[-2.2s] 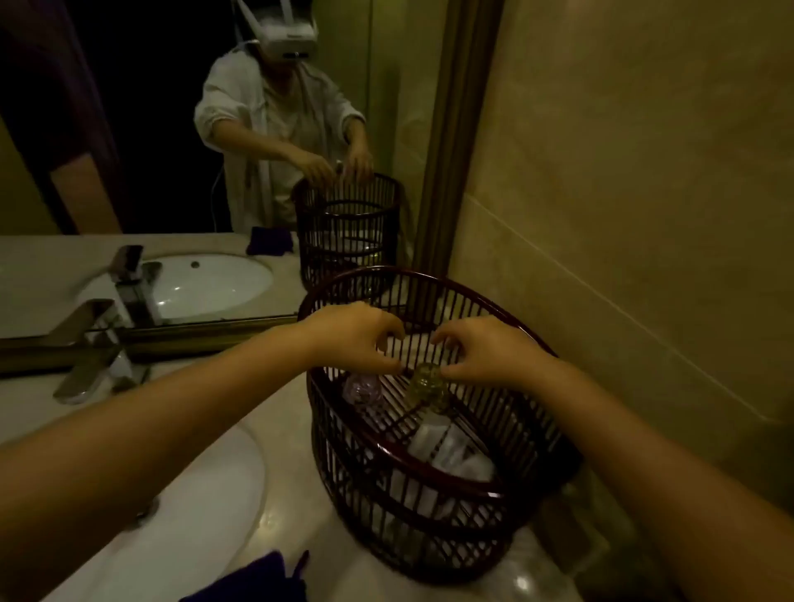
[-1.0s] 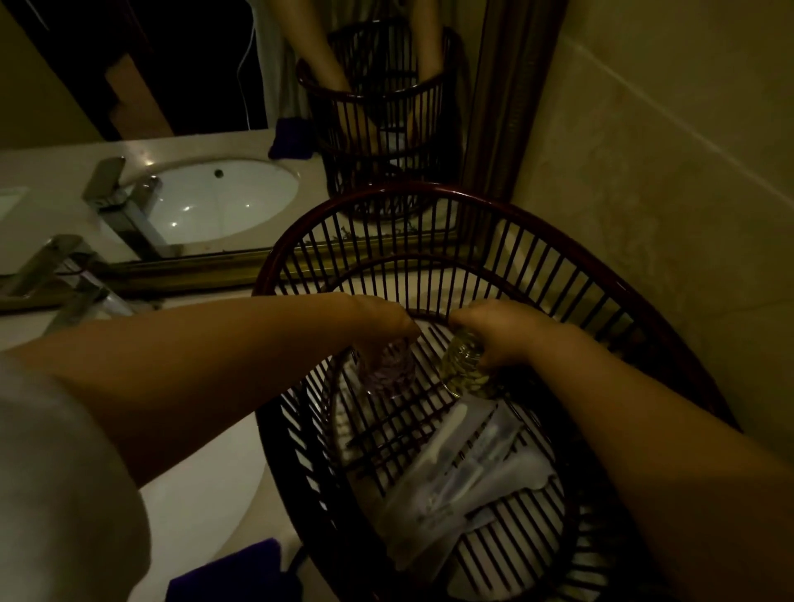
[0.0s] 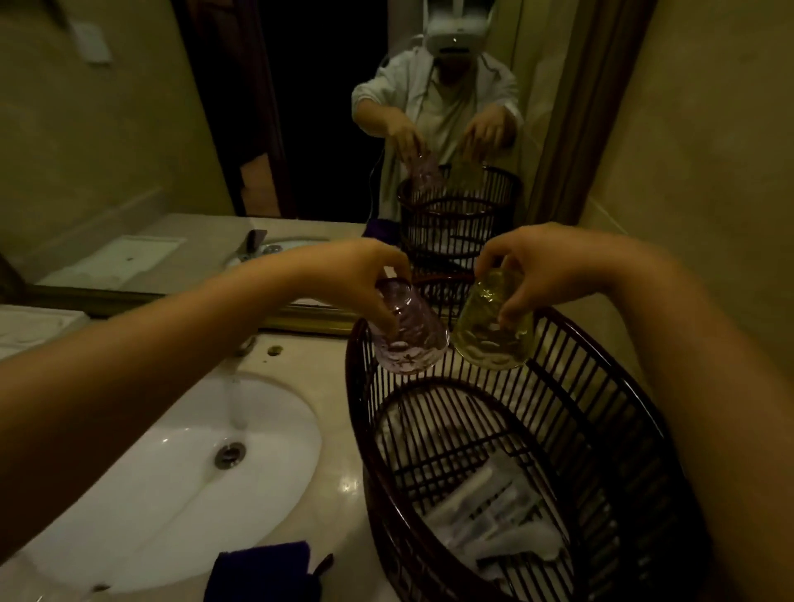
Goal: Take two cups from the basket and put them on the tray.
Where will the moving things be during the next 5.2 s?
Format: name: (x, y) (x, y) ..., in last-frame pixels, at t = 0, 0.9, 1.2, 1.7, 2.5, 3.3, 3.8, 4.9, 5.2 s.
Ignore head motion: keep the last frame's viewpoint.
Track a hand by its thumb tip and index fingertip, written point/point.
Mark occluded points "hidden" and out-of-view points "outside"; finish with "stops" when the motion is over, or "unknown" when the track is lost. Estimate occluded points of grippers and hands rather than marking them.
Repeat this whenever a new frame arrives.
purple translucent cup: (407, 328) outside outside outside outside outside outside stops
yellow translucent cup: (493, 321) (10, 467) outside outside outside outside (16, 314) (25, 317) (22, 319)
left hand: (399, 326)/(415, 281) outside outside outside outside outside outside outside outside
right hand: (494, 318)/(469, 273) outside outside outside outside outside/(12, 281) outside/(28, 288) (9, 318)/(32, 292) (13, 324)/(21, 302)

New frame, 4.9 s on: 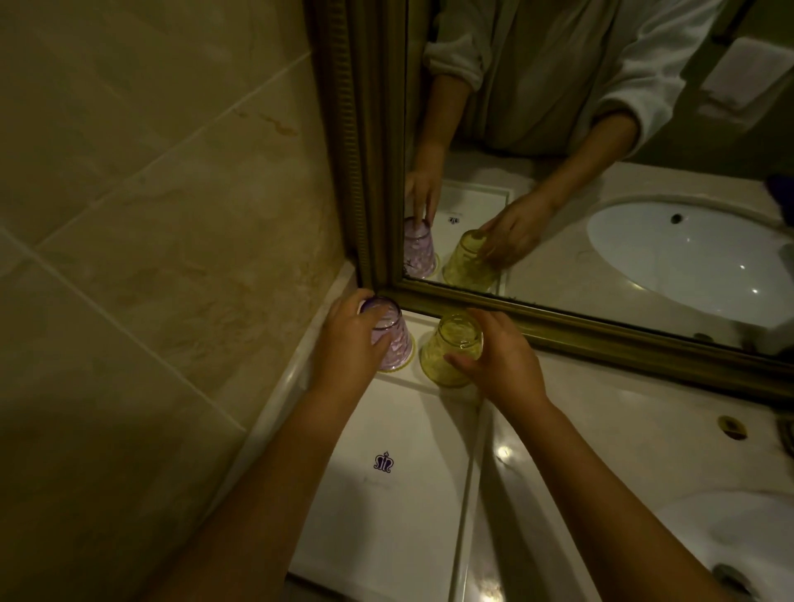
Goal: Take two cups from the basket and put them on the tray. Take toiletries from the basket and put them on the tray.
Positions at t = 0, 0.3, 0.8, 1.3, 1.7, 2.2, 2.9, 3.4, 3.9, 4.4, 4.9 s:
left hand: (385, 340)/(384, 310) (384, 339)/(384, 312) (407, 363)/(396, 312) (520, 540)/(486, 451) outside unknown
right hand: (448, 357)/(466, 309) (455, 366)/(458, 329) (455, 364)/(460, 326) (607, 552)/(629, 500) outside unknown

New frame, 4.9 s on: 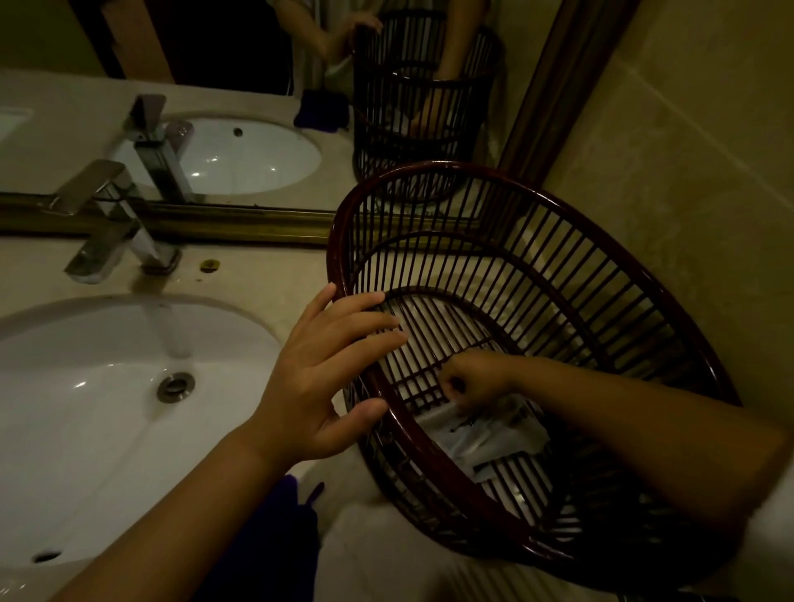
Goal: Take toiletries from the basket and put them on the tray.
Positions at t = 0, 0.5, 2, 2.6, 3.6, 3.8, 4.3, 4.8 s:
comb in long white packet: (478, 422) (422, 226) (342, 275) (378, 254) (383, 259) (376, 249) (198, 201) (264, 326)
toothbrush in long white packet: hidden hidden (471, 412) (441, 226) (389, 239) (375, 234) (194, 191) (259, 324)
toothbrush in long white packet: hidden hidden hidden (408, 234) (382, 247) (369, 242) (188, 198) (254, 326)
left hand: (390, 379)/(404, 327) (374, 285)/(372, 243) (329, 274)/(339, 271) (370, 230)/(381, 239) (398, 232)/(397, 239) (372, 238)/(376, 235) (199, 210)/(212, 207) (260, 331)/(268, 328)
right hand: (458, 403)/(452, 404) (444, 261)/(447, 250) (476, 395)/(475, 399) (456, 251)/(440, 219) (399, 237)/(405, 233) (405, 229)/(409, 210) (493, 380)/(485, 370) (528, 450)/(518, 423)

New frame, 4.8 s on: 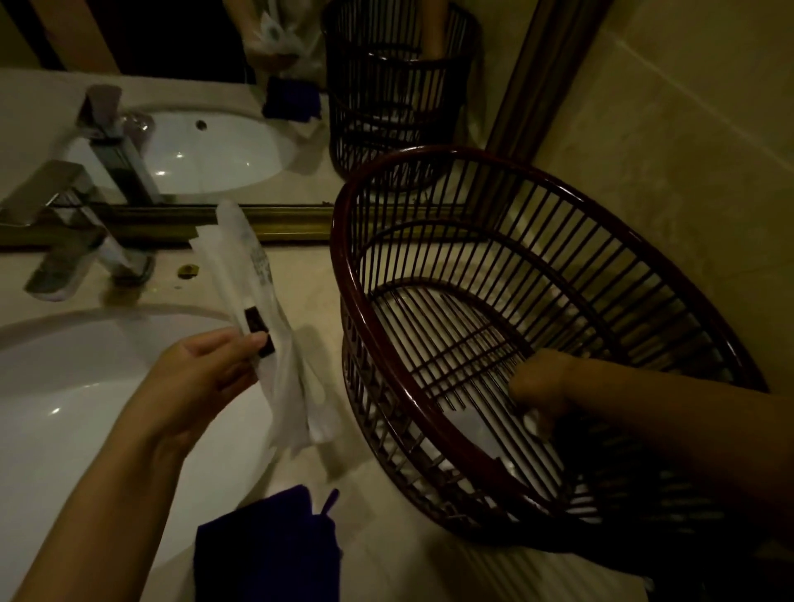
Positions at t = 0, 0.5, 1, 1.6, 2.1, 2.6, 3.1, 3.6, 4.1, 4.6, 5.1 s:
comb in long white packet: (264, 333) (273, 332) (269, 353) (264, 379) (132, 492) outside outside outside outside outside outside
toothbrush in long white packet: (259, 331) (267, 332) (262, 353) (255, 376) (112, 490) outside outside outside outside outside outside
toothbrush in long white packet: (254, 334) (262, 334) (258, 355) (250, 380) (103, 503) outside outside outside outside outside outside
small round white soap: (536, 423) (482, 406) (467, 424) (476, 240) hidden hidden hidden outside outside outside outside
small square white sachet: (469, 437) (469, 437) (472, 439) (425, 251) (56, 438) outside outside outside outside outside outside
left hand: (260, 338)/(269, 334) (267, 338)/(277, 338) (263, 361)/(275, 361) (262, 380)/(267, 382) (115, 494)/(130, 502) outside outside outside outside outside outside
right hand: (539, 433)/(525, 407) (488, 403)/(477, 397) (464, 421)/(454, 414) (472, 240)/(464, 225) (170, 376)/(151, 339) outside outside outside outside outside outside

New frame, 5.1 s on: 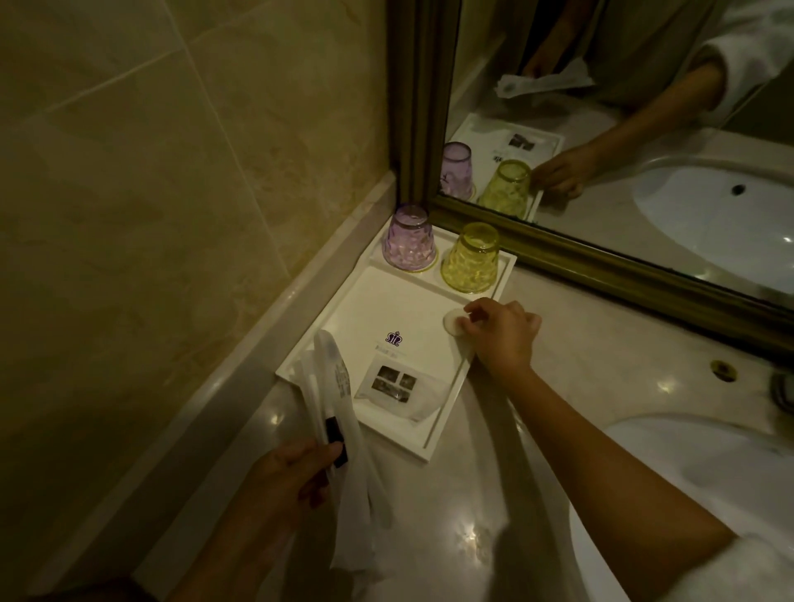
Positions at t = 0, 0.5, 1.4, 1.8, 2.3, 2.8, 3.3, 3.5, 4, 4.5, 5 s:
comb in long white packet: (340, 447) (341, 442) (312, 455) (313, 461) (317, 469) (328, 469) (331, 469) (323, 472) (281, 475) (264, 484) (267, 481)
toothbrush in long white packet: (336, 442) (338, 437) (305, 449) (307, 457) (311, 465) (322, 465) (341, 464) (343, 470) (371, 364) (346, 325) (332, 326)
toothbrush in long white packet: (331, 444) (332, 440) (302, 452) (302, 458) (306, 466) (317, 466) (324, 466) (323, 469) (284, 470) (270, 479) (272, 473)
small square white sachet: (398, 387) (398, 387) (386, 392) (390, 383) (408, 400) (395, 406) stops
left hand: (341, 452)/(349, 454) (342, 451)/(350, 449) (312, 461)/(314, 461) (313, 469)/(316, 465) (316, 472)/(320, 474) (327, 468)/(331, 478) (330, 464)/(339, 456) (335, 467)/(340, 454) (285, 468)/(281, 471) (270, 475)/(274, 475) (274, 473)/(279, 469)
right hand: (462, 315)/(467, 308) (456, 341)/(459, 333) (419, 376)/(413, 355) (386, 391)/(404, 377) (404, 442)/(388, 412) (380, 447)/(381, 420) (355, 460)/(352, 466) (334, 456)/(347, 461) (371, 353)/(379, 350) (348, 331)/(371, 291) (323, 357)/(343, 306)

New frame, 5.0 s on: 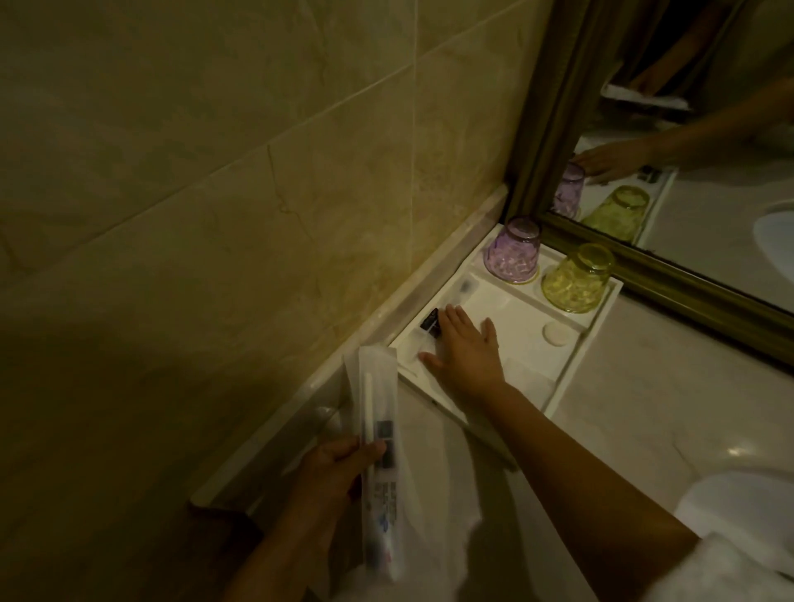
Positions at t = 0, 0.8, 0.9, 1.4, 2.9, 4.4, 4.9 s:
comb in long white packet: (378, 453) (455, 423) (464, 408) (529, 392) (538, 389) (517, 348) (496, 345)
toothbrush in long white packet: (383, 447) (425, 419) (423, 413) (456, 311) (478, 320) (472, 326) (472, 326)
left hand: (386, 446)/(388, 444) (426, 426)/(427, 417) (422, 419)/(415, 406) (454, 322)/(452, 329) (468, 425)/(448, 367) (467, 391)/(475, 384) (461, 400)/(461, 363)
right hand: (421, 350)/(443, 306) (460, 426)/(460, 425) (473, 419)/(471, 417) (537, 402)/(534, 400) (548, 397)/(541, 395) (523, 342)/(559, 324) (497, 336)/(530, 320)

